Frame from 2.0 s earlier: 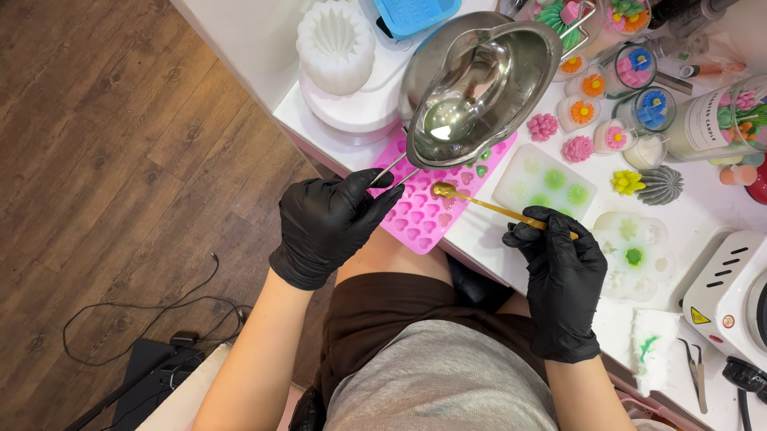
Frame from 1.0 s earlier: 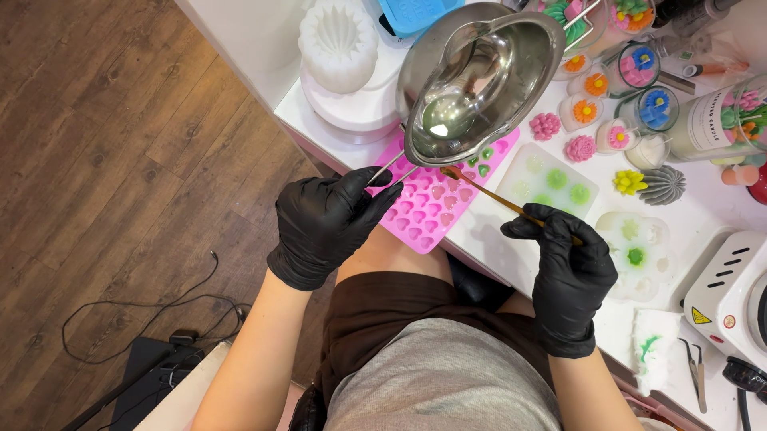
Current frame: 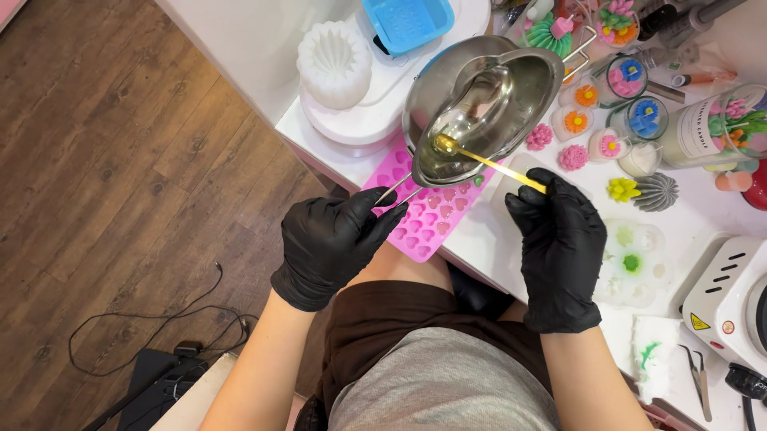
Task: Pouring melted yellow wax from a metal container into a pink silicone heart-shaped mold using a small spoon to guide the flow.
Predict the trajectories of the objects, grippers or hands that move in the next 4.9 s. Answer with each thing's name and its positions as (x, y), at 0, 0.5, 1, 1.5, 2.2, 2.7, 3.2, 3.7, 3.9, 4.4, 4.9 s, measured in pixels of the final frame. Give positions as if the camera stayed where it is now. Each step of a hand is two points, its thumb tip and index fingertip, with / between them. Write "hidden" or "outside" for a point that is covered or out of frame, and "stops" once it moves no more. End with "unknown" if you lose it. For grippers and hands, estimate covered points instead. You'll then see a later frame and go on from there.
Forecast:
stainless steel melting pot: (483, 110) (477, 93) (483, 76) (478, 81) (482, 91) (493, 103) (481, 85) (481, 86) (479, 85) (484, 87) (504, 111)
small gold long-handled spoon: (501, 169) (517, 190) (509, 210) (507, 216) (553, 181) (517, 168) (525, 200) (508, 212) (507, 212) (508, 214) (565, 185)
left hand: (401, 208)/(385, 192) (399, 195)/(383, 178) (402, 185)/(385, 165) (398, 188)/(381, 169) (399, 196)/(383, 180) (410, 202)/(391, 189) (402, 191)/(385, 173) (401, 191)/(383, 171) (400, 190)/(382, 170) (405, 192)/(386, 172) (417, 208)/(401, 192)
right hand: (563, 196)/(549, 177) (584, 218)/(567, 198) (566, 228)/(546, 211) (555, 236)/(543, 221) (616, 209)/(597, 195) (578, 195)/(563, 176) (593, 226)/(578, 205) (566, 228)/(549, 213) (562, 227)/(544, 213) (563, 229)/(544, 217) (630, 217)/(617, 200)

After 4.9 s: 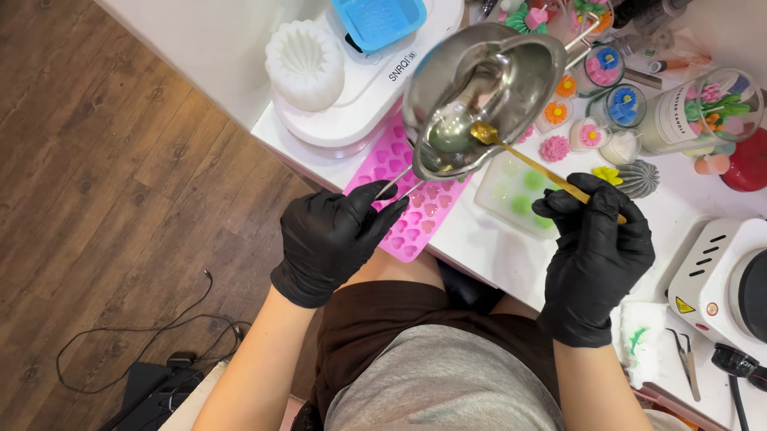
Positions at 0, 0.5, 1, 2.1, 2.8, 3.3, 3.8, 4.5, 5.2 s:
stainless steel melting pot: (483, 102) (485, 107) (468, 77) (462, 77) (473, 81) (497, 102) (483, 101) (476, 76) (474, 78)
small gold long-handled spoon: (546, 174) (516, 178) (511, 196) (489, 215) (550, 174) (526, 167) (516, 175) (515, 197) (509, 208)
left hand: (402, 202)/(385, 187) (405, 206)/(388, 191) (393, 186)/(373, 166) (388, 188)/(368, 165) (394, 192)/(372, 171) (411, 205)/(393, 186) (404, 201)/(384, 185) (398, 182)/(378, 163) (395, 184)/(375, 165)
right hand: (610, 201)/(597, 186) (577, 205)/(566, 186) (582, 226)/(564, 204) (531, 234)/(519, 220) (627, 207)/(610, 183) (588, 191)/(570, 174) (579, 203)/(565, 183) (572, 217)/(555, 201) (554, 225)/(539, 211)

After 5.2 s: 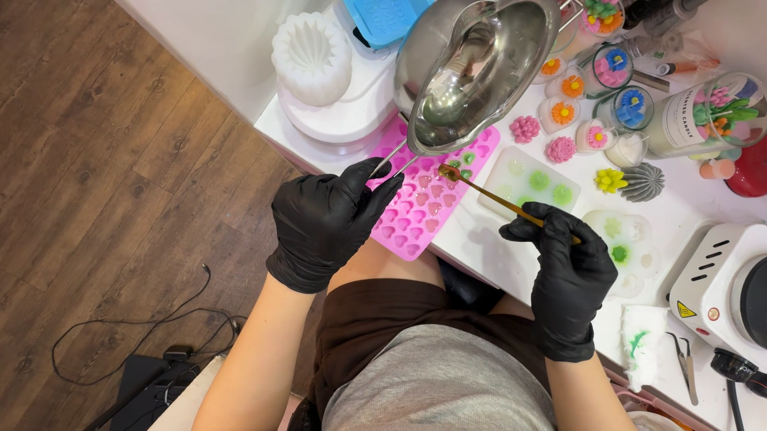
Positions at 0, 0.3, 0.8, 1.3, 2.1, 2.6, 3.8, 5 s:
stainless steel melting pot: (476, 73) (472, 73) (478, 83) (491, 100) (470, 67) (470, 68) (479, 80) (474, 69)
small gold long-handled spoon: (508, 205) (513, 198) (550, 152) (506, 165) (513, 193) (506, 200) (561, 158) (513, 203)
left hand: (395, 179)/(375, 159) (394, 180)/(374, 160) (399, 189)/(378, 171) (409, 199)/(391, 182) (392, 171)/(373, 156) (390, 172)/(371, 157) (398, 183)/(379, 166) (395, 175)/(374, 158)
right hand: (553, 222)/(538, 209) (565, 213)/(549, 202) (611, 176)/(590, 160) (570, 190)/(555, 171) (574, 216)/(557, 197) (562, 215)/(544, 202) (626, 185)/(606, 173) (574, 221)/(556, 207)

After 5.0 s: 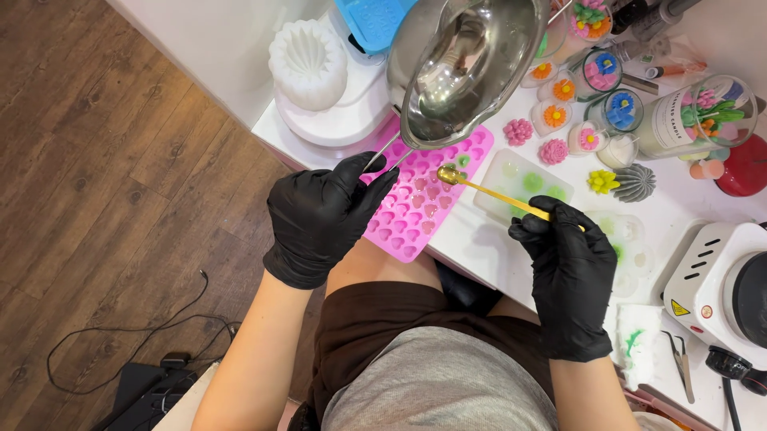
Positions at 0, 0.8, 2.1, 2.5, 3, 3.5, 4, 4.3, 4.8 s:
stainless steel melting pot: (467, 66) (461, 69) (478, 84) (473, 83) (470, 53) (466, 60) (465, 62) (463, 63) (479, 78)
small gold long-handled spoon: (508, 200) (507, 210) (513, 142) (501, 152) (512, 178) (508, 182) (507, 181) (534, 161) (531, 134)
left hand: (390, 172)/(369, 155) (387, 175)/(367, 157) (397, 184)/(375, 169) (395, 185)/(374, 167) (388, 163)/(367, 150) (387, 167)/(368, 150) (388, 168)/(368, 151) (387, 169)/(368, 151) (398, 183)/(378, 163)
right hand: (568, 217)/(550, 203) (544, 239)/(548, 225) (571, 158)/(553, 146) (561, 170)/(541, 157) (574, 192)/(550, 180) (557, 195)/(540, 184) (557, 196)/(544, 184) (605, 181)/(590, 169) (589, 157)/(575, 144)

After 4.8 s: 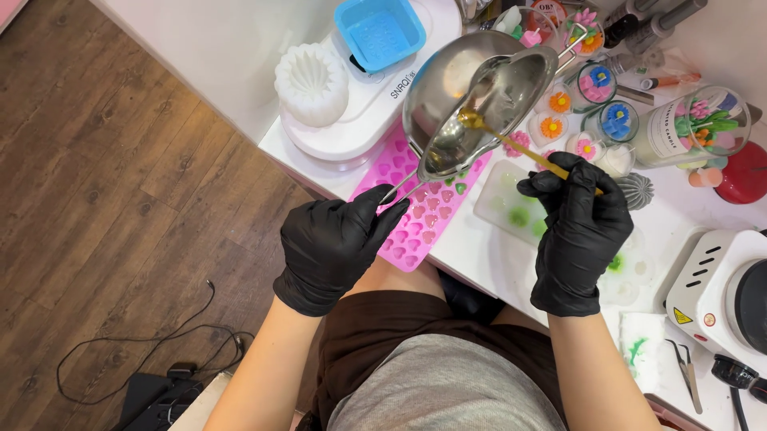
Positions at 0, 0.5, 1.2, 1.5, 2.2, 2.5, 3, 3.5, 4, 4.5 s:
stainless steel melting pot: (478, 103) (469, 105) (472, 85) (469, 84) (466, 85) (467, 86) (476, 104) (469, 97) (473, 79) (472, 80)
small gold long-handled spoon: (529, 153) (500, 170) (506, 198) (503, 197) (505, 198) (532, 177) (517, 164) (502, 173) (507, 199) (505, 204)
left hand: (401, 202)/(382, 183) (397, 200)/(380, 183) (396, 184)/(377, 168) (393, 185)/(375, 167) (390, 186)/(373, 171) (391, 189)/(375, 172) (400, 202)/(381, 184) (396, 193)/(378, 176) (395, 181)/(376, 166) (393, 182)/(374, 167)
right hand: (585, 176)/(572, 163) (558, 189)/(541, 175) (562, 214)/(545, 200) (557, 209)/(537, 200) (556, 216)/(541, 203) (600, 206)/(583, 190) (570, 184)/(555, 170) (562, 196)/(547, 180) (562, 217)/(547, 203) (555, 217)/(542, 206)

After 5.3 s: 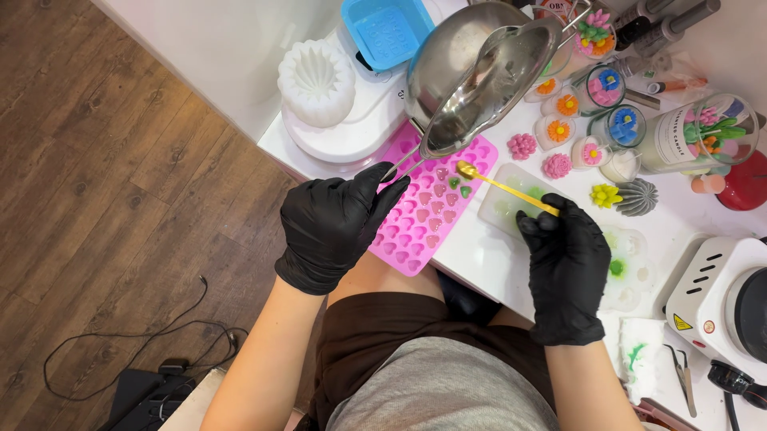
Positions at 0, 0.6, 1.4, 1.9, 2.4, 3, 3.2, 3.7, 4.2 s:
stainless steel melting pot: (482, 79) (492, 96) (481, 68) (472, 69) (471, 71) (470, 75) (477, 86) (488, 97) (474, 68)
small gold long-handled spoon: (515, 193) (532, 154) (521, 193) (505, 199) (499, 206) (516, 185) (524, 163) (501, 166) (518, 191)
left hand: (402, 179)/(382, 162) (407, 195)/(388, 178) (399, 169)/(378, 154) (392, 172)/(371, 158) (392, 176)/(371, 160) (391, 179)/(370, 163) (397, 187)/(377, 168) (403, 192)/(382, 178) (390, 170)/(370, 157)
right hand: (576, 215)/(557, 201) (588, 178)/(572, 162) (583, 213)/(558, 199) (552, 218)/(542, 204) (536, 246)/(540, 228) (566, 212)/(551, 195) (582, 194)/(565, 178) (550, 189)/(533, 172) (578, 215)/(556, 198)

